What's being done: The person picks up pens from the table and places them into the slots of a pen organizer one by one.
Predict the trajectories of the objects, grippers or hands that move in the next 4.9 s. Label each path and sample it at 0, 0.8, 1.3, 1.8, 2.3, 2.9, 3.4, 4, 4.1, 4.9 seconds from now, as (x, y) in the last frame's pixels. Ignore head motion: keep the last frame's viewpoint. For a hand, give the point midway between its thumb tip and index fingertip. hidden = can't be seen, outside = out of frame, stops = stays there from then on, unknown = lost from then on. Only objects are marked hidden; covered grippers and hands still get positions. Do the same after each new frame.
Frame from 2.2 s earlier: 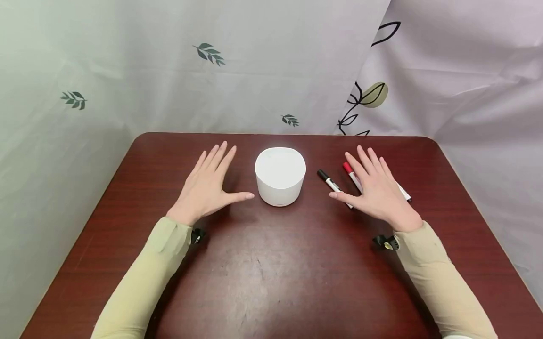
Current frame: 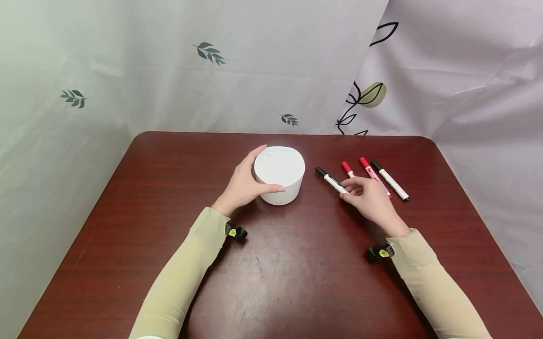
white marker with black cap: (334, 185) (339, 174) (339, 147) (325, 142) (301, 162) (299, 164) (285, 149) stops
right hand: (340, 192) (344, 168) (347, 139) (330, 130) (302, 151) (305, 155) (330, 160) (360, 157) (364, 158) (361, 183)

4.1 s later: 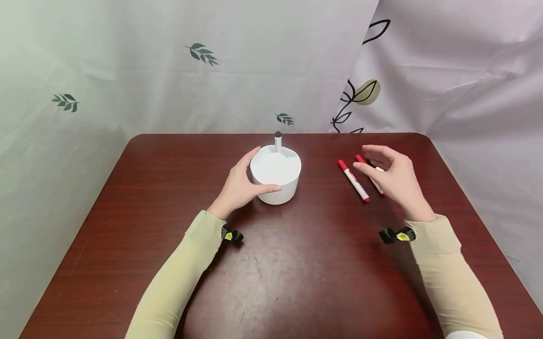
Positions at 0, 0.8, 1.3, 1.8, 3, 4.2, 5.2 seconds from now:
white marker with red cap: (354, 181) (354, 181) (353, 180) (354, 179) (343, 177) (323, 138) (296, 164)
right hand: (358, 156) (356, 181) (356, 187) (357, 185) (352, 175) (331, 128) (297, 154)

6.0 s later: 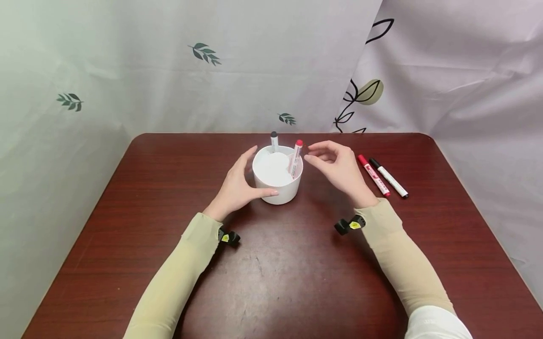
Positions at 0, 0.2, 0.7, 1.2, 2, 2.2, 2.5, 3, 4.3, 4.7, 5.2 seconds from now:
red-capped marker with red label: (374, 176) (374, 176) (374, 176) (374, 176) (374, 176) (374, 176) (374, 176) (377, 174) (365, 154) (343, 139) (321, 143)
right hand: (305, 152) (312, 154) (336, 148) (368, 139) (384, 164) (382, 170) (377, 178) (377, 180) (372, 149) (353, 132) (326, 130)

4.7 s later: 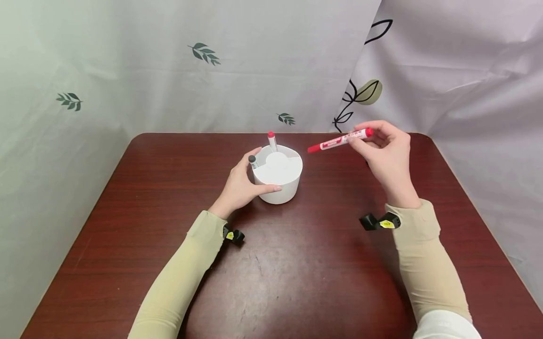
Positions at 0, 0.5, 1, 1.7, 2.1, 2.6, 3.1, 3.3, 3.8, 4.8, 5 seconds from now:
red-capped marker with red label: (340, 140) (319, 143) (303, 159) (296, 166) (295, 165) (277, 147) stops
right hand: (352, 132) (325, 130) (303, 146) (295, 156) (296, 154) (313, 154) (325, 151) (331, 150) (355, 152) (395, 171) (396, 178)

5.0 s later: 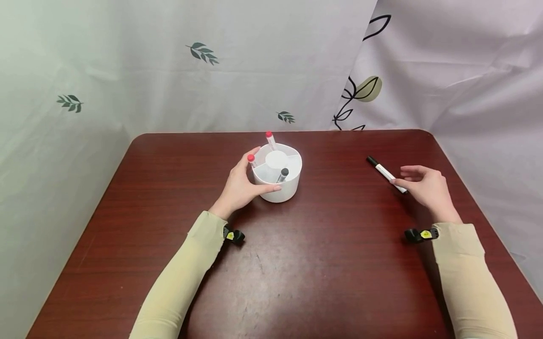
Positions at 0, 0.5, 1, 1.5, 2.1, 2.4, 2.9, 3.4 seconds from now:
white marker with black cap: (388, 175) (387, 175) (390, 166) (386, 158) (365, 135) (352, 126) (321, 133) (297, 157)
right hand: (397, 175) (397, 184) (403, 169) (404, 147) (384, 123) (373, 113) (336, 118) (300, 141)

